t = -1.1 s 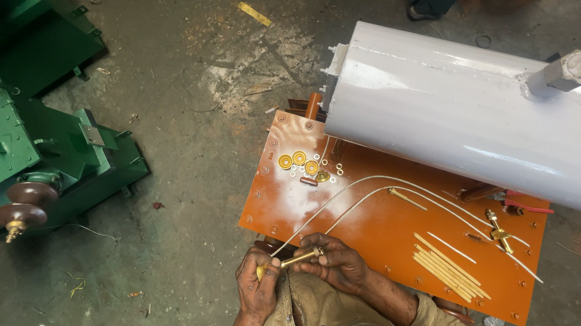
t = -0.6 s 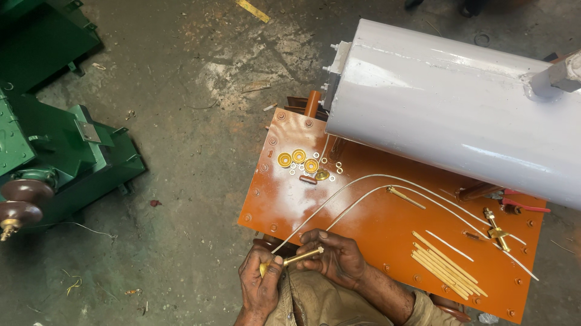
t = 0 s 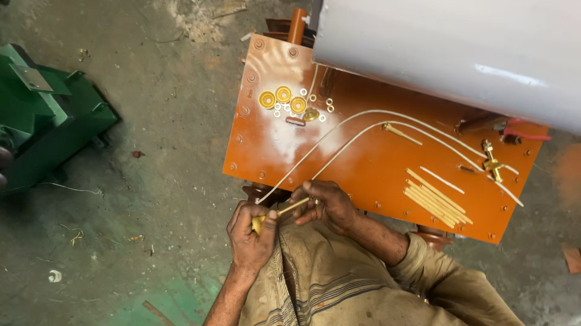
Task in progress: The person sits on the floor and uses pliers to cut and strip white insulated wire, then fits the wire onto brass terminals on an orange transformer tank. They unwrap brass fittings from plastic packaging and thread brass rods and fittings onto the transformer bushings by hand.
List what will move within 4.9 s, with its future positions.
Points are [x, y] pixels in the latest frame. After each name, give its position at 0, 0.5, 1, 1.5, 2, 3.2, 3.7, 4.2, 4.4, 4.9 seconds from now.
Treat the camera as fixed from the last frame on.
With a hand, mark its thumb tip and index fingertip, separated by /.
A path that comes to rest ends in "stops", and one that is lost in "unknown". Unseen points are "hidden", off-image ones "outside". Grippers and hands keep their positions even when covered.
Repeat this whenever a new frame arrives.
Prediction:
brass threaded rod: [283, 212] [288, 205] [261, 202] [270, 202] [329, 169] [401, 140] stops
round brass cap: hidden [295, 200] [325, 141] [315, 108] [321, 109] stops
brass terminal rod with cap and nuts: [492, 163] [492, 163] [492, 163] [492, 163] [492, 163] [504, 164] [320, 204] [299, 206] [301, 208] [273, 216]
small brass nut: [316, 200] hidden hidden hidden [336, 104] stops
left hand: [274, 212]/[265, 213] [290, 210]/[278, 198] [240, 199]/[243, 199] [252, 192]/[256, 197] [295, 188]/[284, 170] [293, 199]/[291, 192] [295, 213]/[292, 203] [297, 227]/[285, 214] [293, 226]/[285, 217] [267, 229]/[271, 215]
right hand: [309, 184]/[296, 199] [301, 183]/[280, 190] [317, 139]/[317, 135] [318, 112]/[315, 96] [325, 180]/[323, 166] [494, 166]/[506, 161] [302, 222]/[301, 194] [308, 201]/[301, 196] [302, 207]/[296, 199] [287, 234]/[280, 196]

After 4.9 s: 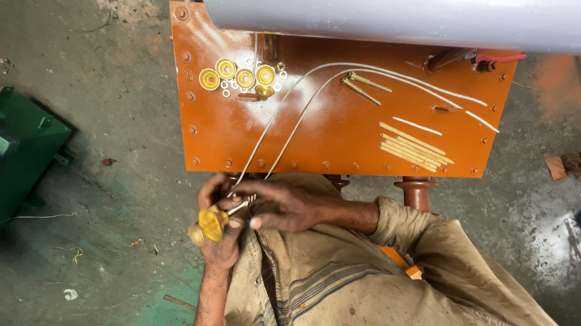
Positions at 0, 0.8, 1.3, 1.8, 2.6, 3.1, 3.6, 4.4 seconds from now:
brass terminal rod with cap and nuts: [223, 217] [242, 218] [243, 218] [246, 215] [254, 217] [253, 221] [253, 216] [252, 214]
left hand: [234, 224]/[237, 206] [243, 215]/[246, 215] [244, 215]/[246, 217] [246, 215]/[248, 217] [253, 218]/[250, 220] stops
right hand: [256, 223]/[239, 186] [268, 206]/[259, 198] [269, 196]/[255, 189] [277, 205]/[256, 193] [279, 195]/[259, 196] [279, 206]/[263, 202] [277, 203]/[261, 198] [280, 204]/[260, 195]

